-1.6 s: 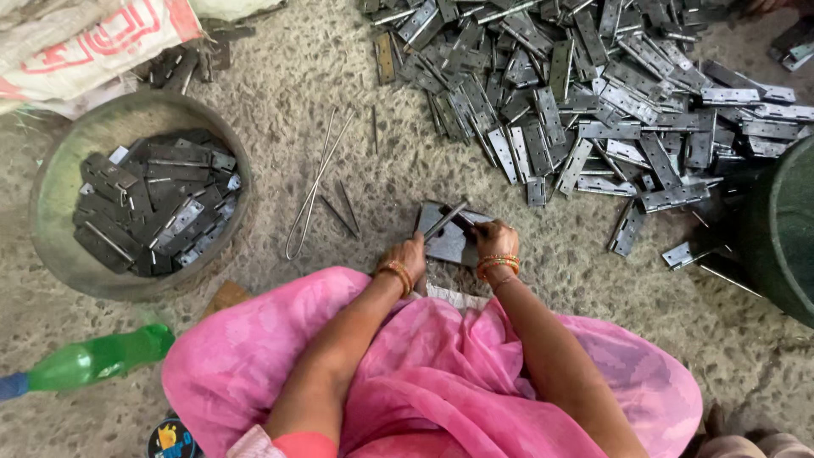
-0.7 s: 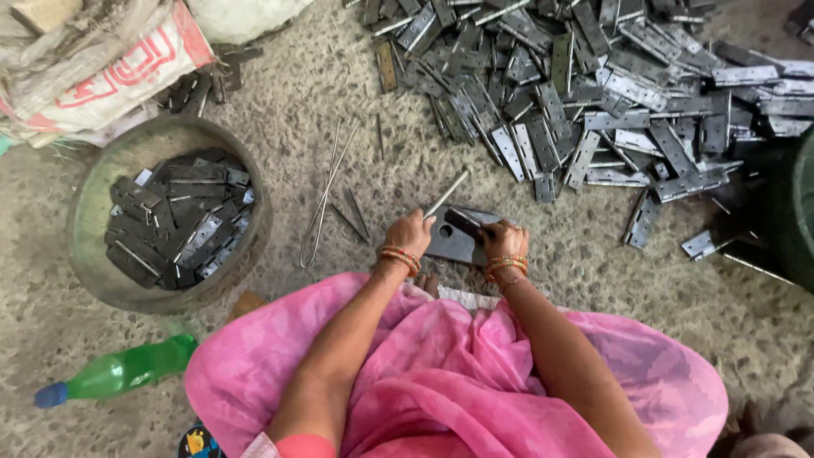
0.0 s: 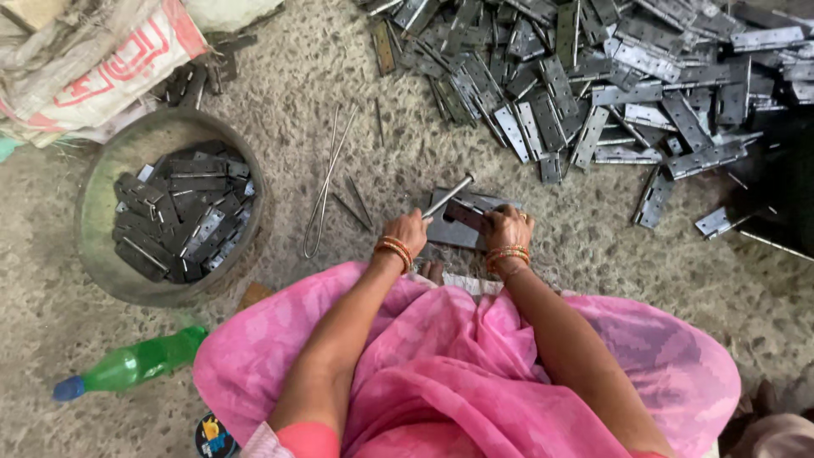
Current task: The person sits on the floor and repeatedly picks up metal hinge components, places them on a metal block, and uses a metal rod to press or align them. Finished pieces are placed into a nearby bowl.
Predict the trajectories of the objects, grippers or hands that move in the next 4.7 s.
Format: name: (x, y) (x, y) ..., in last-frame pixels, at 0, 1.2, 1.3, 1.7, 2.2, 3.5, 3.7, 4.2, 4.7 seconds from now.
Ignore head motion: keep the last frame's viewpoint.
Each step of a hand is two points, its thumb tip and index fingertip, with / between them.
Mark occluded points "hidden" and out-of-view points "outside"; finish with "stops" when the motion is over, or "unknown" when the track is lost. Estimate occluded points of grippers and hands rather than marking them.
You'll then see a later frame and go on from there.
metal rod with bolt head: (448, 197) (426, 199) (436, 175) (473, 207) (481, 171) (461, 131) (506, 203) (511, 121) (520, 124)
dark metal hinge: (467, 215) (509, 226) (510, 228) (508, 228) (510, 226) (506, 206) stops
left hand: (429, 218)/(418, 219) (419, 208)/(407, 213) (426, 194)/(414, 201) (454, 223)/(447, 216) (456, 214)/(451, 209) (451, 192)/(446, 172) (481, 224)/(472, 217) (485, 187)/(476, 162) (481, 177)/(476, 165)
right hand: (482, 219)/(485, 214) (503, 233)/(524, 225) (510, 228)/(514, 225) (511, 230)/(522, 230) (514, 231)/(523, 235) (498, 209)/(507, 201) (507, 206)/(518, 203) (497, 207)/(511, 205) (496, 202)/(514, 205)

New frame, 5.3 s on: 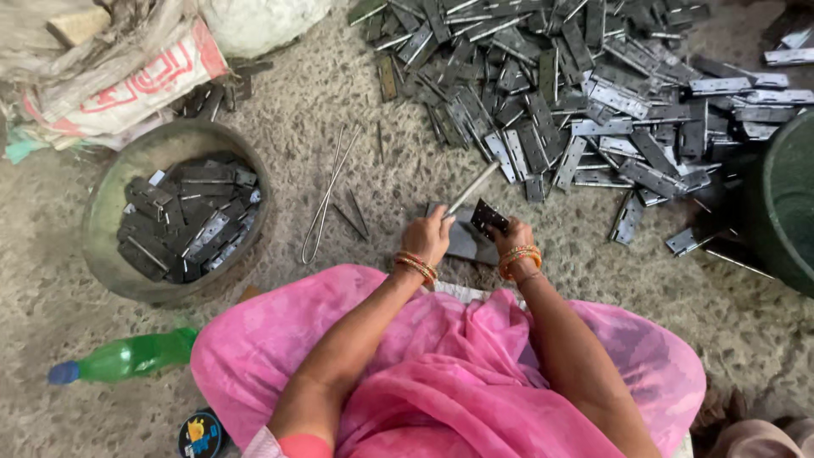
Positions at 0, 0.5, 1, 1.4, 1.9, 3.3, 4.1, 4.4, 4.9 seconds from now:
metal rod with bolt head: (471, 190) (483, 209) (399, 207) (407, 224) stops
dark metal hinge: (490, 220) (488, 223) (492, 222) (494, 230) (315, 168) hidden hidden hidden hidden
grey metal hinge: hidden hidden hidden hidden hidden hidden (509, 215) (494, 125) (471, 226)
left hand: (454, 215)/(448, 207) (465, 232)/(464, 213) (402, 217)/(397, 221) (480, 222)/(471, 217) (304, 185)/(304, 183) (513, 159)/(519, 131) (502, 208)/(488, 213) (479, 146)/(469, 142) (460, 247)/(455, 234)
right hand: (482, 223)/(499, 224) (481, 224)/(496, 220) (494, 220)/(496, 221) (502, 226)/(498, 226) (543, 222)/(536, 221) (573, 201)/(575, 194) (533, 213)/(539, 205) (535, 210)/(541, 201) (518, 223)/(522, 213)

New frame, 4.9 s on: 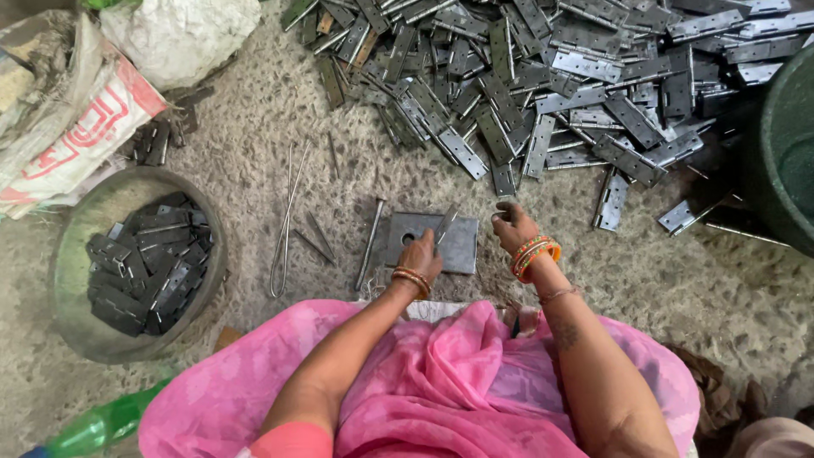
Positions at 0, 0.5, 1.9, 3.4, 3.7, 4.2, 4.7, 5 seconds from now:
metal rod with bolt head: (370, 243) (370, 243) (370, 243) (381, 227) (382, 228) (368, 209) (398, 199) (382, 171)
grey metal hinge: (444, 228) (432, 131) (501, 191) (440, 201) (438, 205) stops
left hand: (436, 252)/(428, 239) (444, 172)/(427, 160) (489, 232)/(475, 217) (385, 266)/(380, 254) (383, 266)/(380, 254) (377, 234)/(370, 231) (393, 227)/(396, 223) (383, 207)/(382, 192)
right hand: (494, 218)/(499, 205) (495, 217)/(499, 205) (504, 193)/(489, 195) (442, 212)/(439, 187) (440, 219)/(434, 193) (441, 212)/(434, 195) stops

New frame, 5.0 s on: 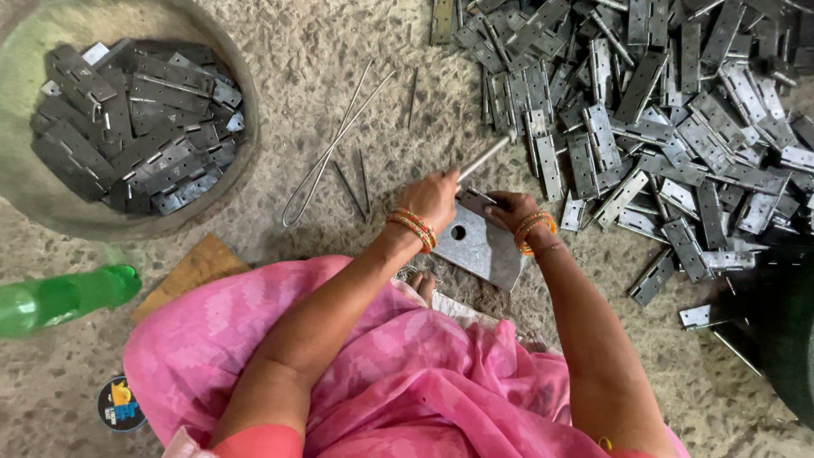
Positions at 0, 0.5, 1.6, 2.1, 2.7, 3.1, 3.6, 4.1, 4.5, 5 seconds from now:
metal rod with bolt head: (483, 158) (476, 165) (473, 183) (481, 173) (500, 114) (468, 196) (467, 200) (459, 196) (513, 142) (483, 214)
grey metal hinge: (480, 204) (483, 203) (482, 203) (481, 203) (481, 205) (476, 210) (475, 211) (485, 227) stops
left hand: (451, 188)/(454, 170) (451, 193)/(449, 186) (448, 199)/(450, 188) (450, 203)/(458, 173) (467, 164)/(468, 132) (444, 210)/(445, 202) (442, 220)/(447, 201) (445, 210)/(439, 205) (475, 204)/(467, 173) (460, 222)/(443, 220)
right hand: (483, 209)/(487, 193) (486, 208)/(490, 193) (489, 213)/(494, 198) (483, 213)/(489, 199) (484, 213)/(486, 198) (480, 213)/(484, 199) (479, 218)/(485, 202) (485, 233)/(497, 220) (494, 245)/(503, 242) (493, 244)/(502, 243)

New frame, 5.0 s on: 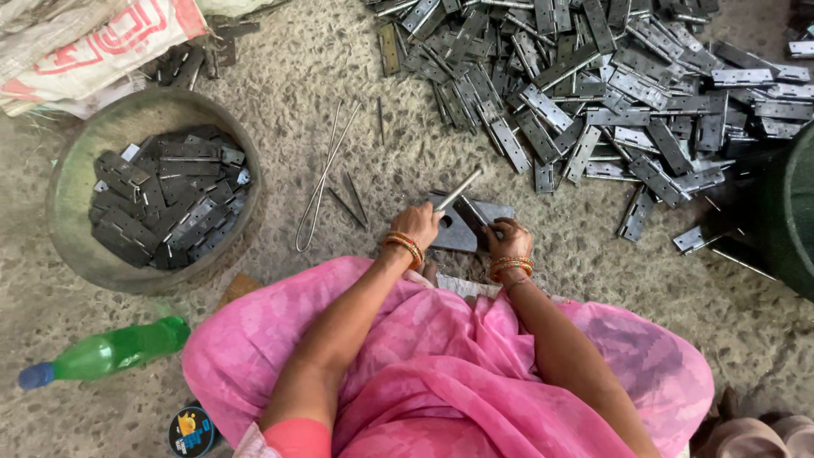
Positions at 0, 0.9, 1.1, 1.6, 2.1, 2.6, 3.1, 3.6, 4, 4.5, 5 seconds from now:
metal rod with bolt head: (458, 191) (459, 168) (451, 154) (421, 208) (417, 204) (449, 94) (430, 195) (418, 198) stops
grey metal hinge: (473, 216) (465, 223) (466, 224) (464, 223) (464, 195) (464, 195) (468, 193) (468, 191) (471, 187) (483, 193) (498, 206)
left hand: (445, 209)/(431, 212) (440, 198)/(427, 199) (443, 194)/(431, 184) (411, 230)/(403, 233) (408, 228)/(400, 229) (432, 157)/(426, 146) (416, 217)/(409, 217) stops
right hand: (482, 223)/(491, 221) (478, 233)/(490, 229) (476, 236)/(492, 231) (472, 239)/(484, 229) (471, 205)/(477, 190) (458, 220)/(477, 191) (461, 216)/(475, 194) (466, 196)/(475, 186) (470, 196)/(472, 160) (469, 203)/(478, 186) (495, 202)/(507, 194)

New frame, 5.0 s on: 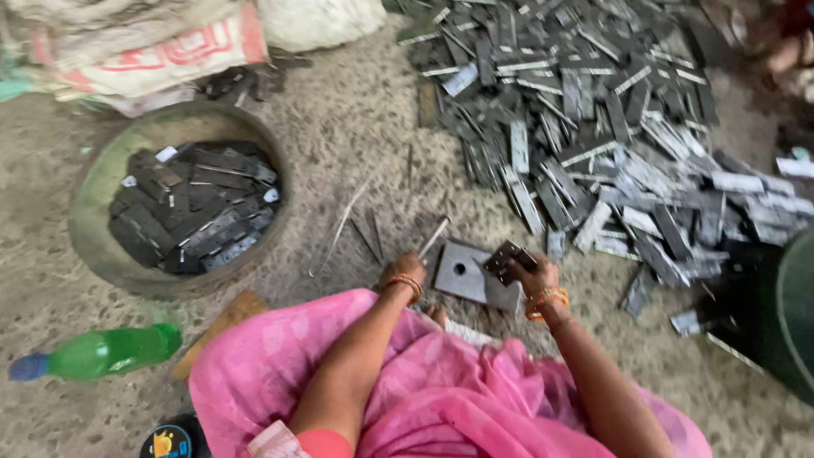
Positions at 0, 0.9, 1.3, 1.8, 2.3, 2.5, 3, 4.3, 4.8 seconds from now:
metal rod with bolt head: (432, 239) (503, 257) (541, 147) (507, 226) (494, 255) (483, 238) (496, 251) (427, 253) (427, 253)
grey metal hinge: (510, 262) (505, 268) (512, 265) (500, 266) (502, 269) (501, 267) (502, 270) (440, 225) hidden
left hand: (426, 257)/(417, 259) (483, 280)/(480, 267) (515, 234)/(510, 203) (486, 255)/(483, 239) (473, 282)/(475, 265) (467, 263)/(464, 247) (478, 277)/(476, 259) (430, 226)/(432, 229) (431, 222)/(430, 226)
right hand: (508, 258)/(519, 252) (498, 264)/(505, 250) (500, 262)/(507, 251) (498, 263)/(506, 254) (498, 264)/(505, 253) (496, 263)/(504, 254) (496, 266)/(505, 253) (535, 289)/(527, 286) (566, 279)/(560, 275)

